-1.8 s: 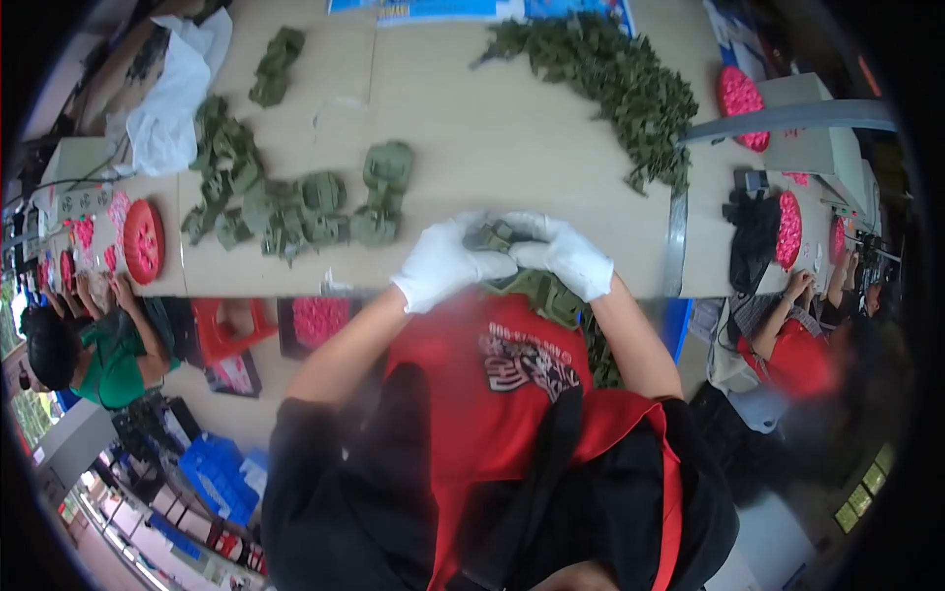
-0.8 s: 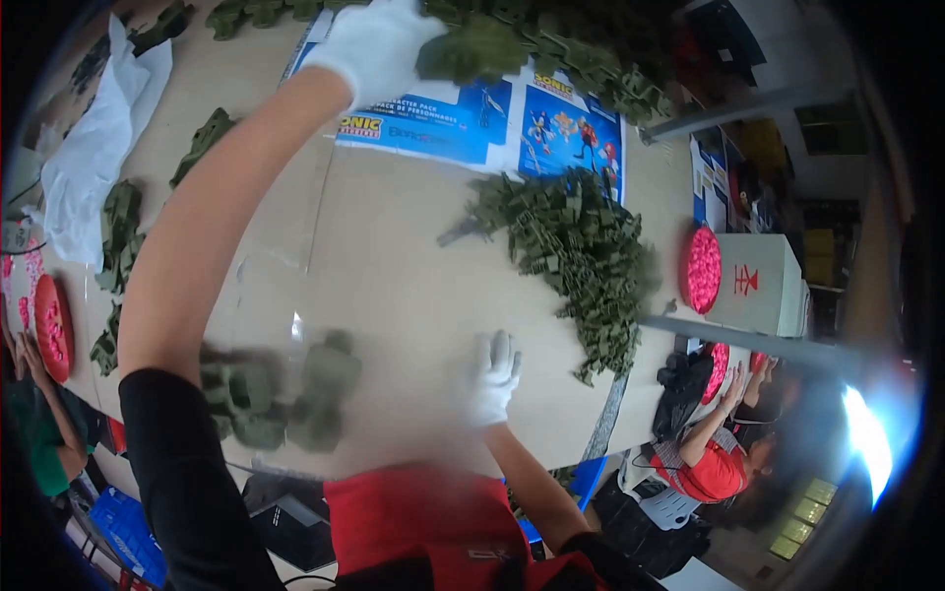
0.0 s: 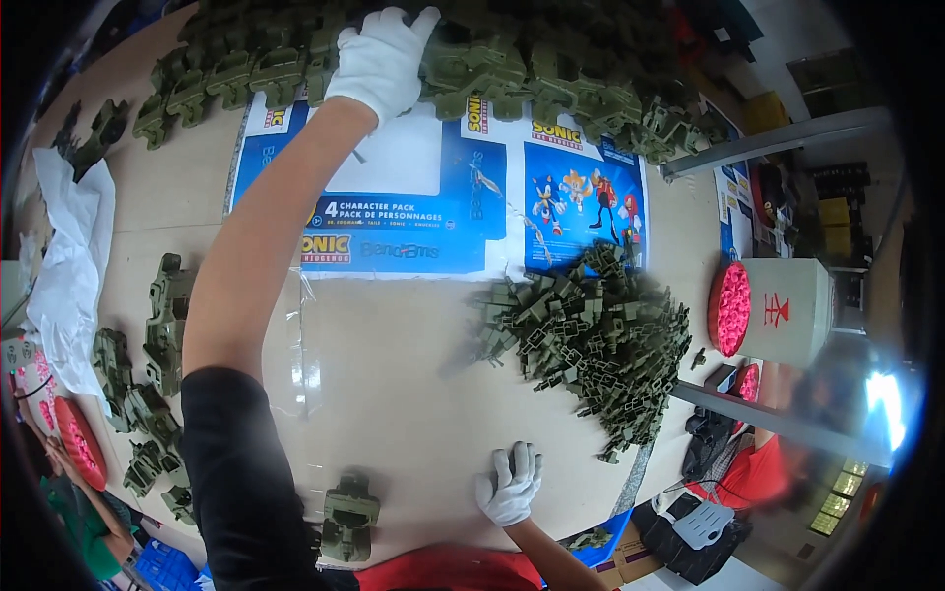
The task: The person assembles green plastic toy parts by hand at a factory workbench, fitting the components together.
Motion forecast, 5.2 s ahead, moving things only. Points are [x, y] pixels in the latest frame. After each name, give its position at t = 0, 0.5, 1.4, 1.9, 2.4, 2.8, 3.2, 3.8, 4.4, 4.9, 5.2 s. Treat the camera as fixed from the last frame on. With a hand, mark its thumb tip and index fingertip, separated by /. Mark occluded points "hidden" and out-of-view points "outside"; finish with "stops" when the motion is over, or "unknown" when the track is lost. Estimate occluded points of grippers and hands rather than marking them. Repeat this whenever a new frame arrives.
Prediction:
green plastic toy vehicle body: [470, 66] [453, 72] [456, 60] [462, 57] [433, 72] [433, 72] hidden hidden hidden hidden hidden
green plastic toy vehicle body: [168, 318] [168, 318] [168, 318] [168, 318] [143, 344] [337, 510] outside outside outside outside outside
green plastic toy half shell: hidden hidden hidden hidden hidden hidden hidden hidden [498, 572] [550, 540] [550, 540]
left hand: [402, 65]/[429, 10] [407, 51]/[397, 26] [407, 43]/[399, 26] [409, 74]/[396, 8] [156, 299]/[127, 265] [306, 416]/[292, 391] [482, 558]/[478, 536] outside/[486, 571] [447, 561]/[436, 507] [460, 569]/[467, 535] [489, 561]/[496, 531]
right hand: [484, 476]/[498, 453] [485, 466]/[498, 444] [487, 468]/[501, 444] [488, 470]/[499, 445] [481, 462]/[496, 439] [476, 481]/[494, 445] [512, 568]/[510, 530] outside/[520, 549] [471, 528]/[467, 488] [582, 456]/[591, 444] [592, 465]/[601, 448]

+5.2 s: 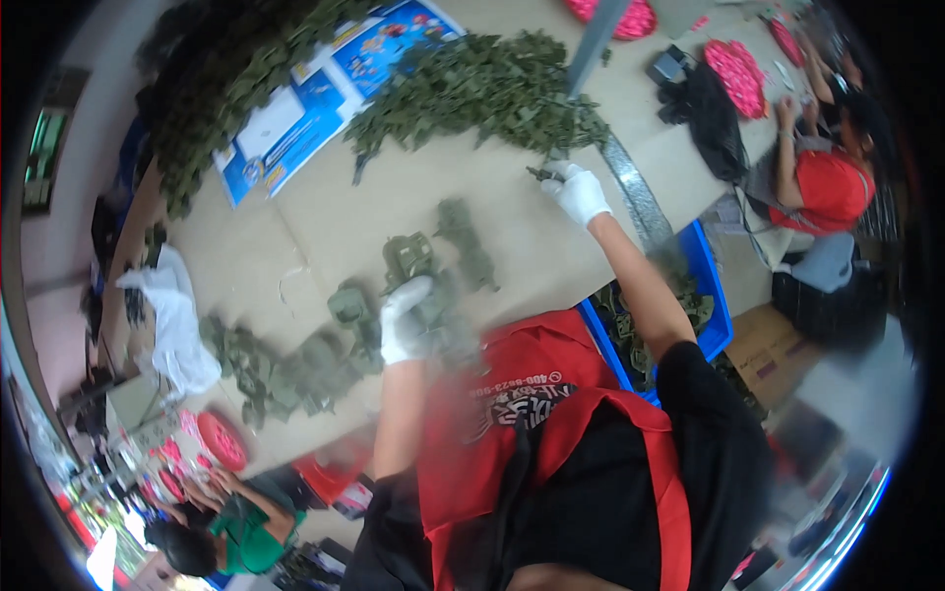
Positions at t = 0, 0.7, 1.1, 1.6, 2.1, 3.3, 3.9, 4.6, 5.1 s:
green plastic toy vehicle body: [428, 295] [451, 320] [451, 295] [446, 289] [423, 315] [406, 332] [394, 347] [377, 340] [472, 364]
green plastic toy half shell: [467, 244] [467, 244] [467, 244] [467, 244] [467, 244] [465, 242] [406, 347] hidden hidden
small green plastic part: [543, 174] [450, 268] [454, 247] hidden hidden hidden hidden hidden hidden
small green plastic part: hidden hidden hidden [559, 150] [479, 317] hidden hidden hidden hidden
left hand: [421, 281]/[427, 257] [465, 300]/[433, 271] [467, 284]/[443, 253] [446, 297]/[449, 280] [443, 309]/[433, 293] [412, 317]/[407, 301] [359, 368]/[391, 277] [377, 325]/[384, 292] [482, 396]/[455, 331]
right hand: [544, 187]/[548, 170] [457, 264]/[462, 263] [458, 252]/[466, 246] [550, 155]/[570, 149] [487, 323]/[501, 319] [463, 230]/[477, 205] [419, 311]/[407, 296] [434, 357]/[420, 306] [499, 383]/[470, 329]

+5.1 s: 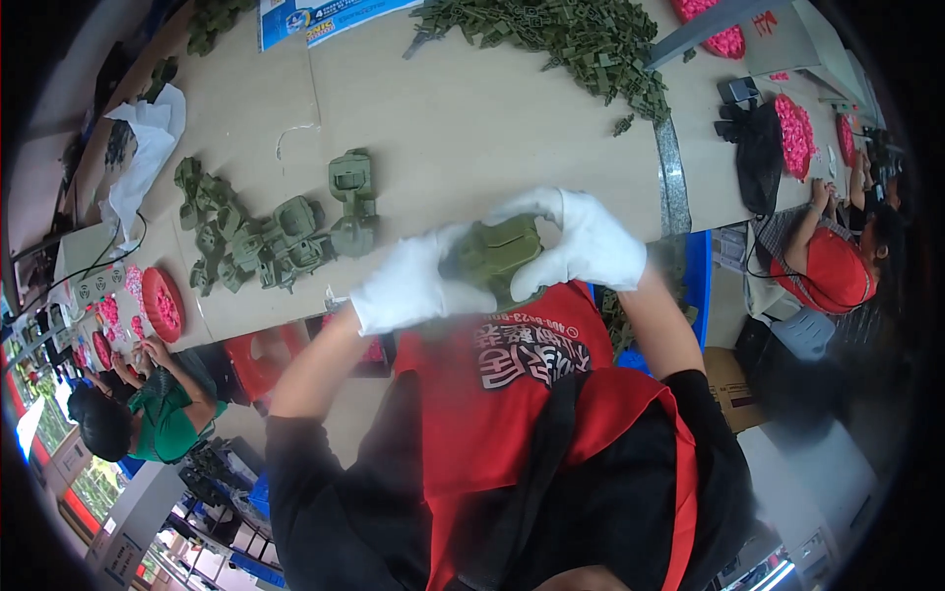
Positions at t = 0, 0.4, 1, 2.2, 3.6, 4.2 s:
green plastic toy vehicle body: [495, 259] [492, 261] [498, 257] [472, 172] [202, 11] hidden
left hand: [490, 302]/[475, 225] [502, 300]/[486, 251] [472, 274]/[434, 219] [520, 233]/[501, 189] [194, 3]/outside outside
right hand: [513, 293]/[498, 224] [499, 271]/[493, 229] [535, 229]/[535, 165] [492, 147]/[479, 120] [396, 110]/[406, 79] [398, 119]/[404, 92]

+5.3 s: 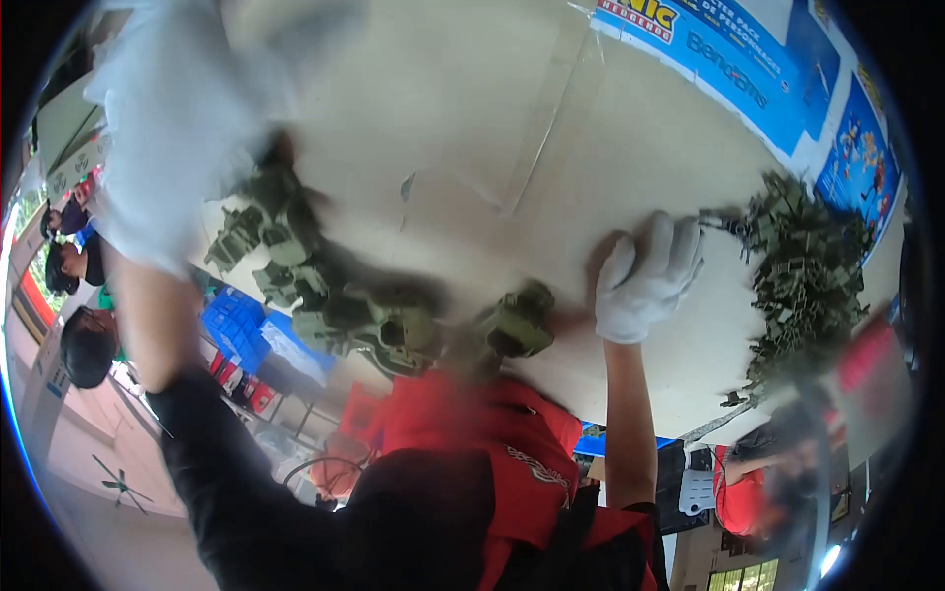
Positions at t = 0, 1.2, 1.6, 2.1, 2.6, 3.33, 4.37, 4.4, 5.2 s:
green plastic toy vehicle body: [505, 328] [591, 426] [519, 441] [503, 396] [504, 418] [543, 447] [551, 462] [551, 463] [511, 451]
small gray-blue pronged piece: [721, 222] [721, 222] [721, 222] [697, 235] [680, 244] [678, 328] stops
small green plastic part: hidden hidden hidden hidden [699, 364] [699, 364] [699, 364] [699, 364] [547, 522]
left hand: [279, 42]/outside [583, 462]/[576, 404] [477, 501]/[531, 414] [516, 414]/[522, 384] [514, 453]/[521, 396] [555, 456]/[567, 424] [566, 469]/[561, 463] [566, 469]/[561, 463] [519, 475]/[528, 444]
right hand: [632, 237]/[663, 215] [588, 437]/[610, 417] [608, 355]/[638, 313] [707, 228]/[719, 213] [706, 251]/[712, 234] [606, 464]/[631, 435] [586, 471]/[598, 467] [588, 468]/[598, 464] [562, 483]/[575, 470]

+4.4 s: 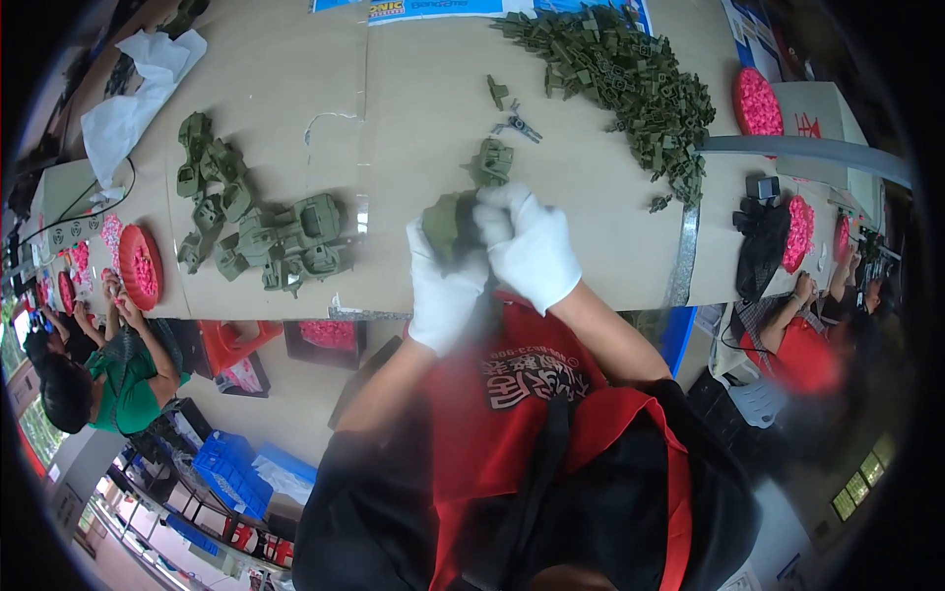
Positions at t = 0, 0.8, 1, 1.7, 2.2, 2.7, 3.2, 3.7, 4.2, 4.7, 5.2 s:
green plastic toy vehicle body: [461, 248] [410, 244] [417, 251] [397, 250] [397, 233] [459, 298] [463, 272] [491, 281] [581, 338] [590, 385] [574, 367]
green plastic toy half shell: [493, 163] [493, 163] [493, 163] [493, 163] [479, 192] [478, 300] hidden hidden hidden hidden hidden
small green plastic part: [498, 92] [476, 278] [473, 289] hidden hidden hidden hidden hidden hidden hidden hidden
left hand: [478, 247]/[452, 214] [420, 246]/[415, 215] [441, 262]/[429, 226] [432, 265]/[409, 221] [377, 232]/[393, 186] [414, 378]/[446, 215] [472, 278]/[475, 194] [431, 325]/[435, 279] [545, 351]/[550, 334] [567, 411]/[580, 362] [561, 402]/[563, 357]
right hand: [484, 213]/[487, 199] [496, 282]/[497, 256] [492, 285]/[493, 269] [467, 269]/[470, 259] [484, 173]/[495, 151] [504, 269]/[488, 252] [489, 251]/[480, 178] [547, 340]/[566, 272] [573, 381]/[602, 331] [586, 418]/[623, 356] [576, 383]/[591, 352]

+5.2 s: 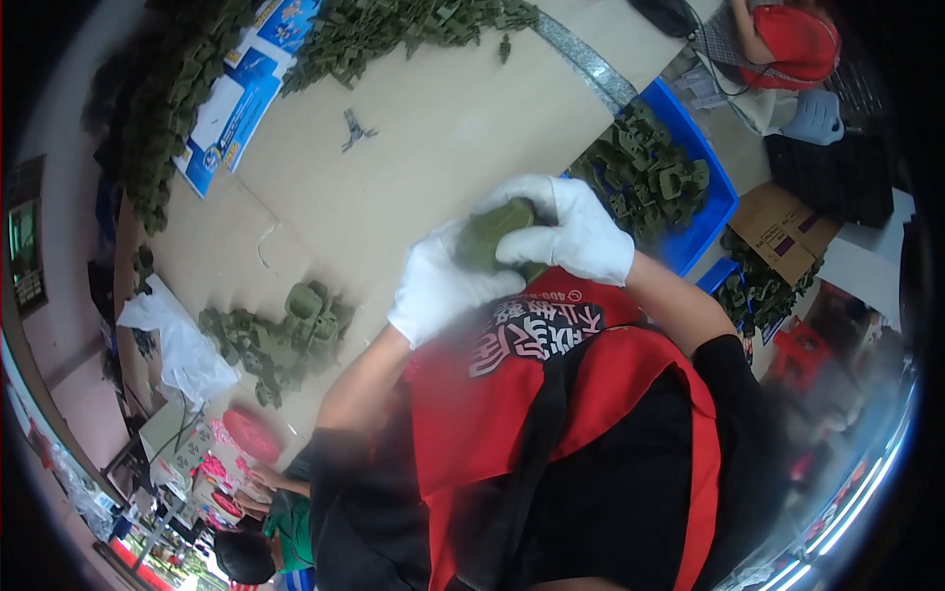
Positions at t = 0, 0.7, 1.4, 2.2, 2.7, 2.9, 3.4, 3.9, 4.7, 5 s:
green plastic toy vehicle body: [498, 239] [486, 247] [486, 259] [509, 234] [471, 192] [409, 179] [346, 232] [272, 246] [138, 141] hidden
left hand: [518, 279]/[498, 240] [464, 273]/[422, 229] [488, 281]/[432, 234] [493, 252]/[454, 219] [410, 198]/[371, 177] [450, 219]/[378, 188] [392, 298]/[348, 259] [282, 287]/[254, 268] [132, 145]/[127, 136] [140, 135]/[132, 128]
right hand: [507, 250]/[488, 213] [487, 213]/[463, 168] [487, 266]/[460, 242] [491, 238]/[461, 224] [457, 218]/[410, 182] [392, 193]/[378, 173] [361, 246]/[311, 196] [315, 167]/[316, 146] [351, 197]/[347, 171] [362, 201]/[359, 176]

